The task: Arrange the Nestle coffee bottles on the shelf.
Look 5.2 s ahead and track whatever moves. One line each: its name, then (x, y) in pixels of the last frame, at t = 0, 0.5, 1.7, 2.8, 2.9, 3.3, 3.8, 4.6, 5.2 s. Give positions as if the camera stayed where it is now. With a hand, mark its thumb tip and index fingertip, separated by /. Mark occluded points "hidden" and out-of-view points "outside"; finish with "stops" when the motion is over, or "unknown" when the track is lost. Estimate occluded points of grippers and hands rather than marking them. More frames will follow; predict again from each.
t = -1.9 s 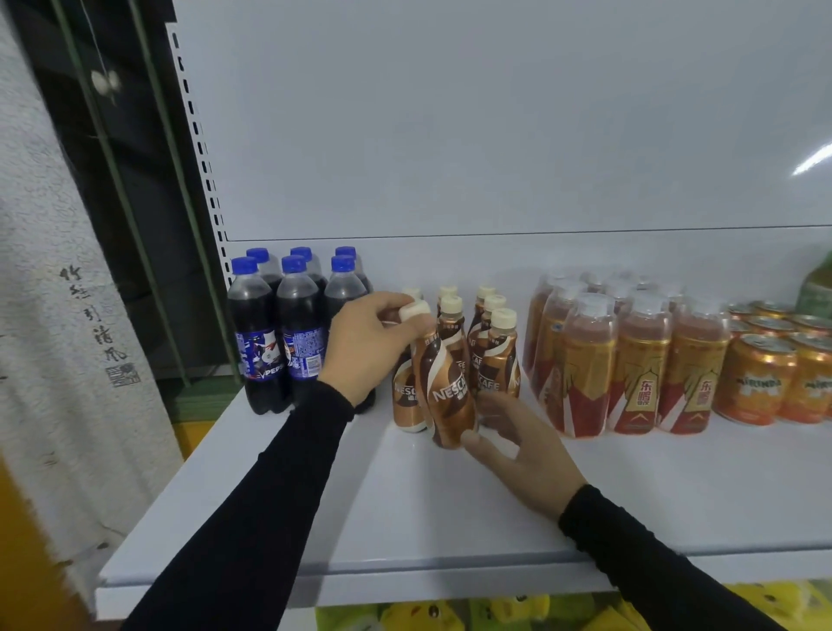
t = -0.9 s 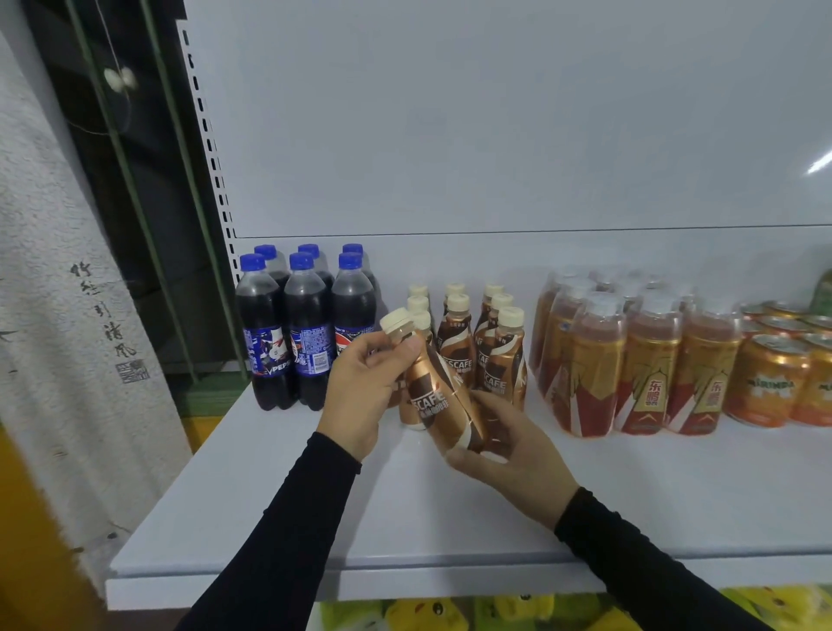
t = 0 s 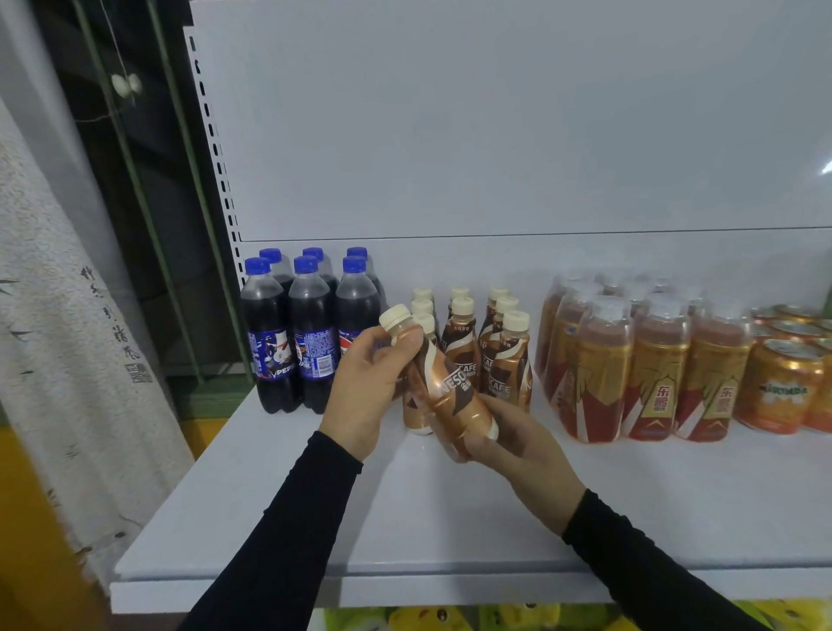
brown Nescafe coffee bottle: (443, 386) (437, 379) (439, 380) (426, 345) (427, 350) (420, 354) (415, 355) (477, 410) (481, 407)
left hand: (417, 332)/(412, 326) (418, 329)/(405, 323) (418, 328)/(400, 322) (420, 343)/(394, 299) (414, 345)/(398, 306) (399, 335)/(407, 331) (396, 336)/(399, 328) (460, 395)/(462, 349) (473, 352)/(481, 323)
right hand: (463, 436)/(459, 397) (457, 445)/(467, 391) (448, 444)/(461, 390) (435, 425)/(460, 350) (428, 425)/(455, 342) (421, 407)/(453, 332) (415, 408)/(444, 333) (461, 453)/(479, 397) (467, 454)/(475, 393)

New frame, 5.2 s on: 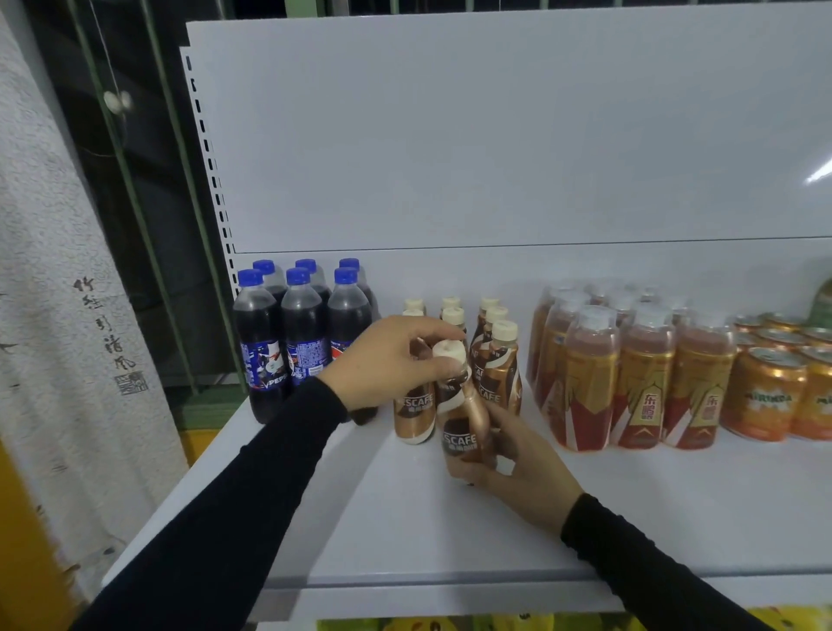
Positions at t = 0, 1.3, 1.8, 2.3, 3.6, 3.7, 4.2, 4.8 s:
brown Nescafe coffee bottle: (462, 416) (471, 385) (458, 407) stops
brown Nescafe coffee bottle: (499, 375) (499, 375) (510, 383) (512, 380) (466, 370) (469, 369) (467, 371) (457, 380)
left hand: (460, 362)/(468, 334) (468, 334)/(464, 317) (525, 334)/(510, 305) (519, 330)/(510, 308) (451, 320)/(429, 301) (452, 317)/(435, 302) (452, 320)/(429, 298) (439, 318)/(426, 305)
right hand: (456, 464)/(463, 402) (492, 496)/(508, 442) (493, 490)/(511, 439) (506, 449)/(529, 406) (467, 437)/(478, 394) (467, 432)/(478, 391) (472, 431)/(481, 386) (493, 416)/(473, 394)

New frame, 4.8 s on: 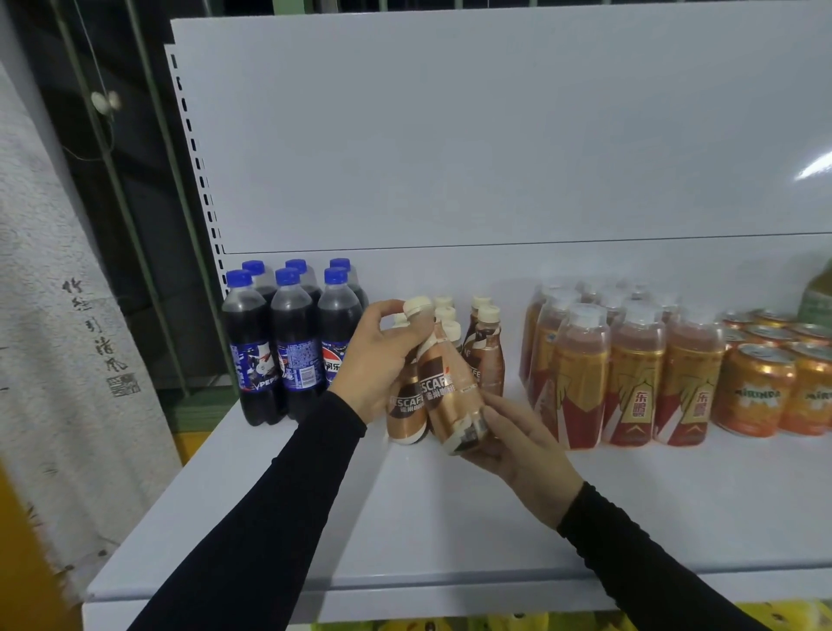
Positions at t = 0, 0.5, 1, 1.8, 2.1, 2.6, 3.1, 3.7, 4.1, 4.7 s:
brown Nescafe coffee bottle: (445, 380) (453, 374) (445, 367) (447, 373) (452, 364) (450, 348) (452, 332) (449, 337) (451, 330) (486, 381)
left hand: (429, 318)/(416, 305) (435, 319)/(420, 299) (431, 311)/(416, 293) (432, 316)/(412, 295) (424, 306)/(413, 294) (469, 340)/(440, 291) (439, 306)/(429, 289) (435, 302)/(441, 314) (454, 323)/(424, 270) (477, 348)/(476, 315)
right hand: (484, 416)/(465, 394) (487, 415)/(469, 393) (470, 419)/(469, 389) (462, 413)/(458, 391) (460, 417)/(463, 388) (461, 411)/(473, 367) (449, 404)/(480, 325) (437, 384)/(474, 310) (446, 391)/(468, 329) (475, 434)/(495, 376)

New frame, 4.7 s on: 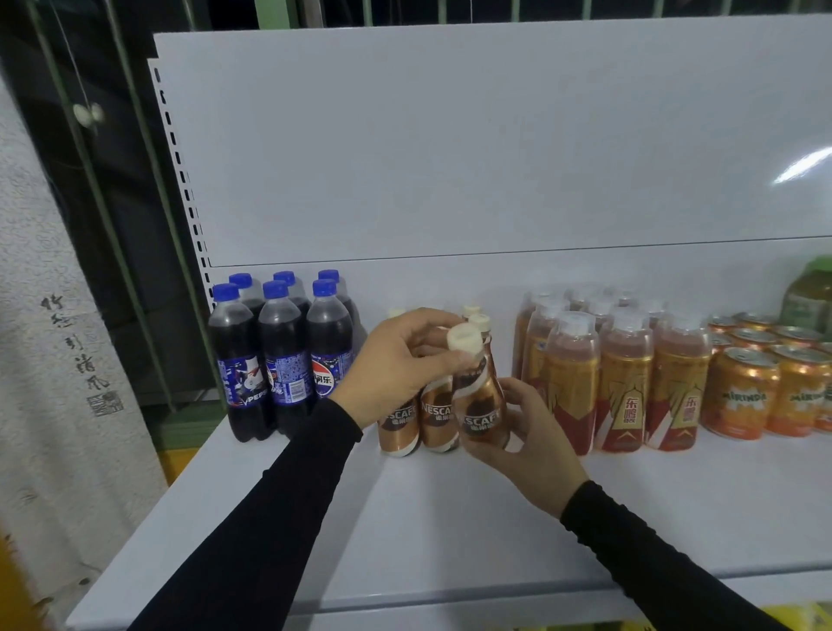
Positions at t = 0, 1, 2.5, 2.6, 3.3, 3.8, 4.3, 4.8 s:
brown Nescafe coffee bottle: (477, 392) (502, 387) (500, 365) stops
brown Nescafe coffee bottle: hidden hidden (481, 330) (481, 327) (491, 295) (494, 285) (475, 350) (472, 359)
left hand: (468, 359)/(466, 325) (504, 335)/(500, 319) (484, 315)/(467, 300) (490, 317)/(469, 303) (487, 240)/(483, 236) (459, 209)/(455, 210) (449, 267)/(445, 262) (460, 294)/(437, 273)
right hand: (468, 445)/(486, 387) (492, 456)/(499, 404) (502, 504)/(498, 453) (502, 504)/(498, 452) (500, 500)/(498, 454) (532, 367)/(529, 345) (505, 400)/(493, 372) (467, 430)/(484, 380)

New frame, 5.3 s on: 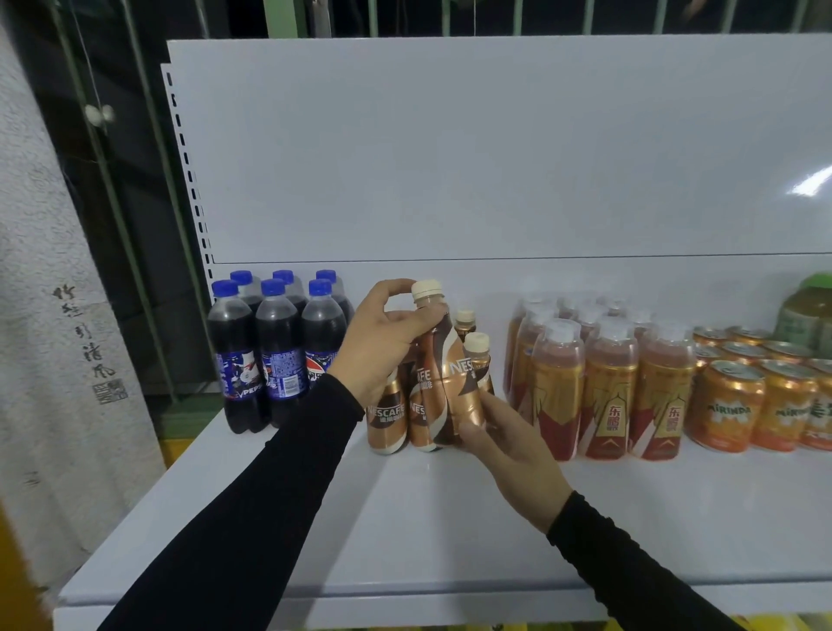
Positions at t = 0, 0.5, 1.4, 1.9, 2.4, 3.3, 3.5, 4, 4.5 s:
brown Nescafe coffee bottle: (446, 362) (446, 372) (448, 358) (443, 356) (446, 356) (454, 341) (453, 338) (444, 338) (462, 380)
left hand: (441, 307)/(423, 285) (438, 317)/(425, 294) (438, 306)/(417, 283) (439, 304)/(410, 282) (433, 291)/(418, 275) (448, 302)/(436, 309) (448, 301)/(440, 313) (450, 315)/(407, 278) (467, 356)/(467, 313)
right hand: (453, 418)/(450, 395) (466, 422)/(458, 393) (460, 424)/(471, 375) (441, 436)/(460, 381) (459, 417)/(462, 377) (445, 383)/(482, 319) (442, 379)/(479, 317) (431, 393)/(462, 329) (448, 441)/(468, 385)

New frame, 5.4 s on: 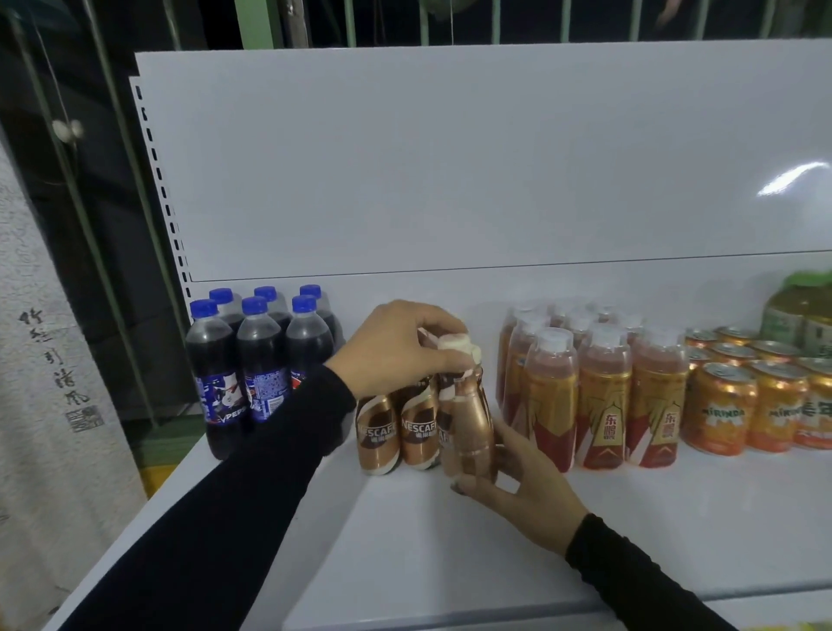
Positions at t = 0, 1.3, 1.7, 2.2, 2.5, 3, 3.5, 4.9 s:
brown Nescafe coffee bottle: (471, 416) (462, 348) (458, 357) (455, 365) stops
brown Nescafe coffee bottle: hidden hidden hidden (415, 343) (414, 342) (413, 321) (405, 292) (430, 386)
left hand: (474, 359)/(470, 334) (470, 333)/(463, 315) (462, 334)/(465, 326) (437, 332)/(424, 323) (428, 345)/(418, 342) (414, 266)/(407, 256) (392, 204)/(383, 200) (421, 325)/(413, 307)
right hand: (456, 480)/(463, 421) (465, 530)/(469, 475) (466, 531)/(470, 476) (465, 531)/(470, 475) (465, 530)/(469, 475) (463, 530)/(470, 474) (471, 457)/(468, 432) (444, 439)/(446, 397)

